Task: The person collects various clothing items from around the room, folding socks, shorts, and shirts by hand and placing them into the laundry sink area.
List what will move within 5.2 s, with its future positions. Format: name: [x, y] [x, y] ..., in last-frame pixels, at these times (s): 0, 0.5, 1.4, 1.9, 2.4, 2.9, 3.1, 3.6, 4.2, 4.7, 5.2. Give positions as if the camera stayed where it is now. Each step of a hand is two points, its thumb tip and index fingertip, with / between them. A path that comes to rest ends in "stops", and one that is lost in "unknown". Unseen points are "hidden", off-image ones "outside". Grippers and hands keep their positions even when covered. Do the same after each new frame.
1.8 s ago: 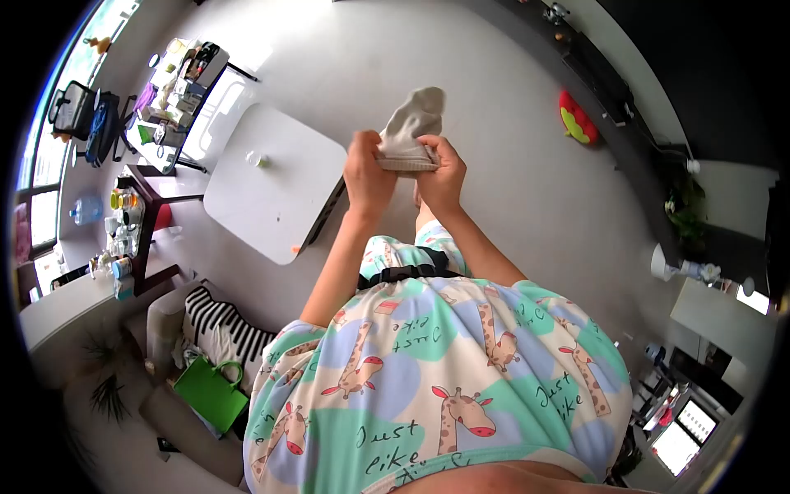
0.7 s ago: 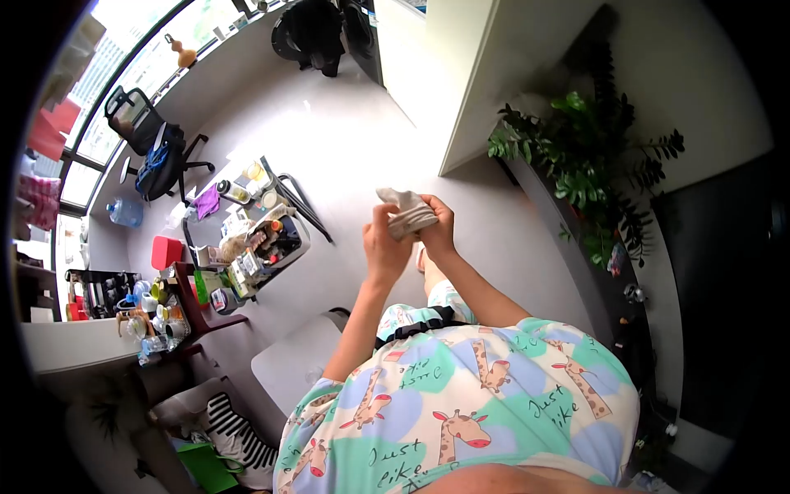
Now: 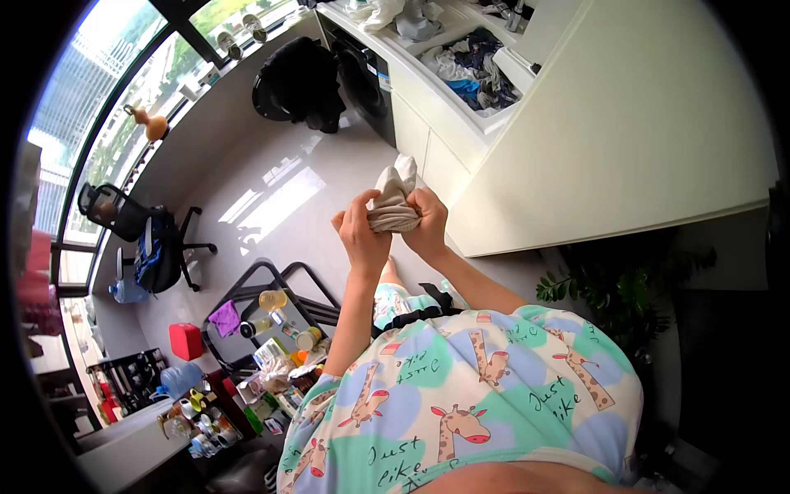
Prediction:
beige sock: [393, 216] [401, 82] outside outside outside stops
beige sock: [396, 186] [387, 62] outside outside outside outside outside outside outside outside outside
left hand: [381, 217]/[377, 198] [385, 49]/[381, 35] outside outside outside outside outside outside outside outside outside
right hand: [398, 207]/[413, 211] [401, 63]/[393, 54] outside outside outside outside outside outside [467, 8]/[471, 6] [453, 4]/[461, 5] outside

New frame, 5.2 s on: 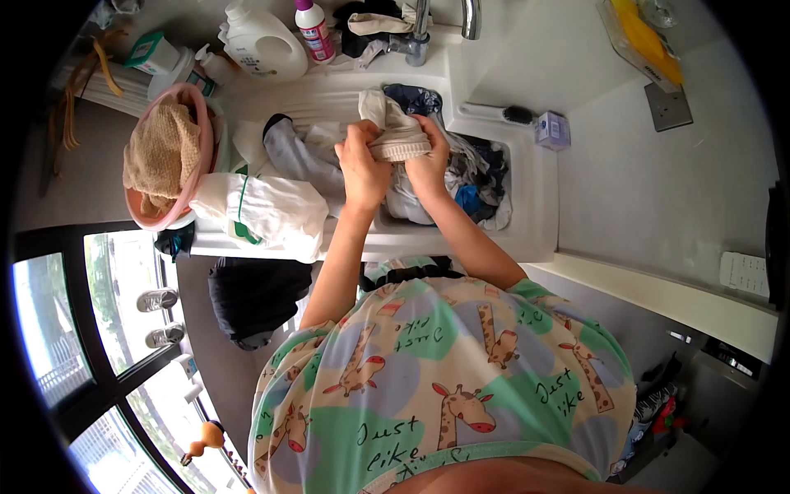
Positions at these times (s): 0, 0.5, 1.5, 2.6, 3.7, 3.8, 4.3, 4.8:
beige sock: [395, 131] [399, 139] [371, 110] outside hidden hidden hidden hidden
left hand: [381, 149]/[375, 130] [386, 146]/[377, 134] [281, 85]/[287, 90] [385, 79]/[369, 61] [610, 378]/[620, 366] [616, 377]/[626, 368] [659, 388]/[663, 386] [675, 395]/[678, 394]
right hand: [399, 134]/[405, 121] [406, 134]/[406, 124] [437, 125]/[430, 122] [405, 97]/[412, 83] [616, 379]/[616, 363] [622, 378]/[623, 365] [664, 393]/[662, 387] [678, 396]/[678, 392]

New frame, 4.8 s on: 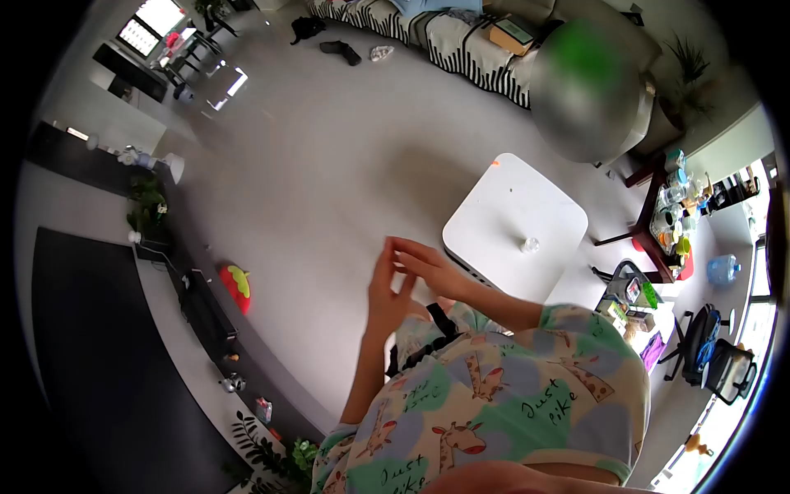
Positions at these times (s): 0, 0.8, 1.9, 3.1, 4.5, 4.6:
cream patterned shorts: [381, 53] [381, 53] [381, 53] [380, 50] outside outside
left hand: [411, 272]/[389, 239] [336, 36]/[339, 27] [355, 4]/[358, 5] [377, 53]/[376, 56] outside outside
right hand: [401, 255]/[388, 239] [340, 37]/[339, 38] [359, 8]/[358, 9] [376, 54]/[376, 54] outside outside

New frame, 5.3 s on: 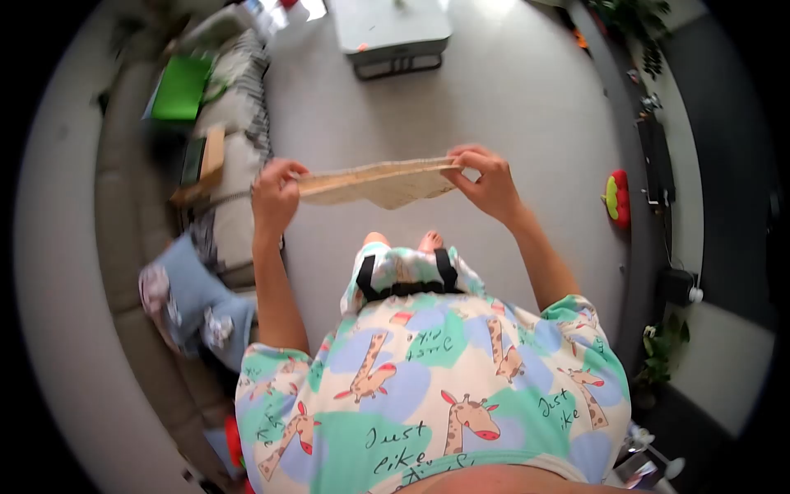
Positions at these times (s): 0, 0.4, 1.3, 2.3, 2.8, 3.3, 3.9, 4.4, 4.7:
cream patterned shorts: [377, 184] [506, 30] outside outside hidden hidden hidden hidden hidden
left hand: [288, 184]/[301, 172] [440, 16]/[450, 10] outside outside unknown
right hand: [447, 172]/[457, 171] [536, 34]/[543, 44] outside outside unknown

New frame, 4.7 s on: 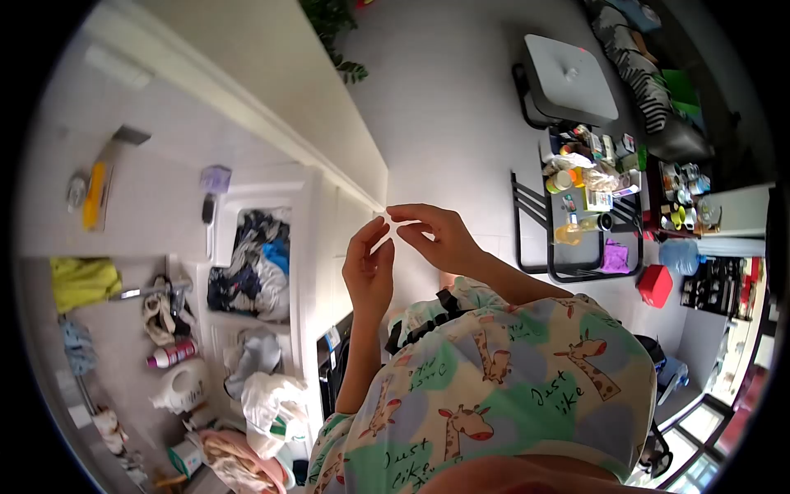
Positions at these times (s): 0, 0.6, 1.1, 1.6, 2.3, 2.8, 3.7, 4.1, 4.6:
left hand: [388, 244]/[380, 221] [429, 5]/[431, 2] outside outside outside outside outside outside outside
right hand: [403, 231]/[392, 210] [458, 11]/[457, 4] outside outside outside outside outside outside outside

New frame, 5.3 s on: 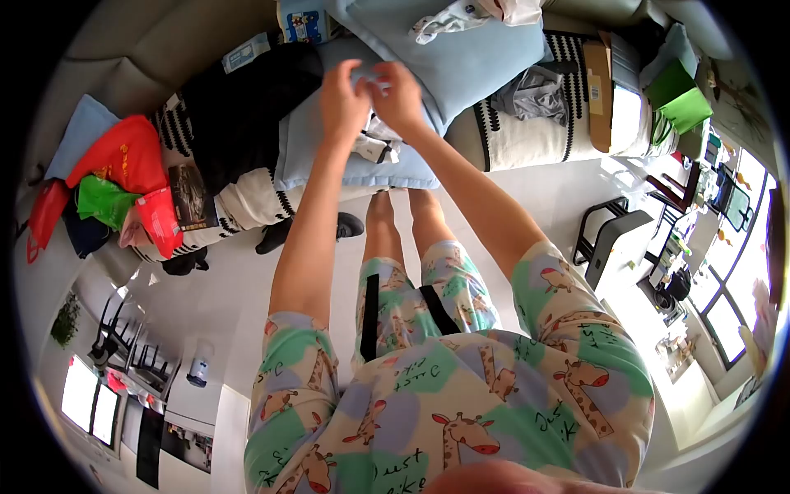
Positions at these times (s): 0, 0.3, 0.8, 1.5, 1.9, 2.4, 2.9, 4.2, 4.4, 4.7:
white and blue patterned socks: [378, 141] [378, 141] [363, 136] [380, 157] [569, 354] [589, 431] [586, 430] [634, 392] [644, 384] [652, 374]
light blue cartoon sock: [449, 20] [456, 20] [367, 128] [372, 130] [543, 255] [580, 377] [581, 402] [630, 377] [639, 372] [647, 365]
left hand: [366, 78]/[360, 62] [431, 43]/[435, 28] [323, 128]/[332, 108] [359, 145]/[353, 130] [515, 285]/[525, 243] [595, 381]/[606, 376] [583, 406]/[588, 407] [631, 377]/[635, 376] [638, 375]/[644, 370] [647, 365]/[650, 362]
right hand: [376, 82]/[384, 68] [445, 22]/[450, 30] [392, 141]/[404, 131] [372, 143]/[376, 134] [533, 279]/[528, 259] [577, 381]/[577, 375] [578, 400]/[578, 397] [630, 378]/[631, 375] [639, 375]/[640, 371] [646, 367]/[646, 363]

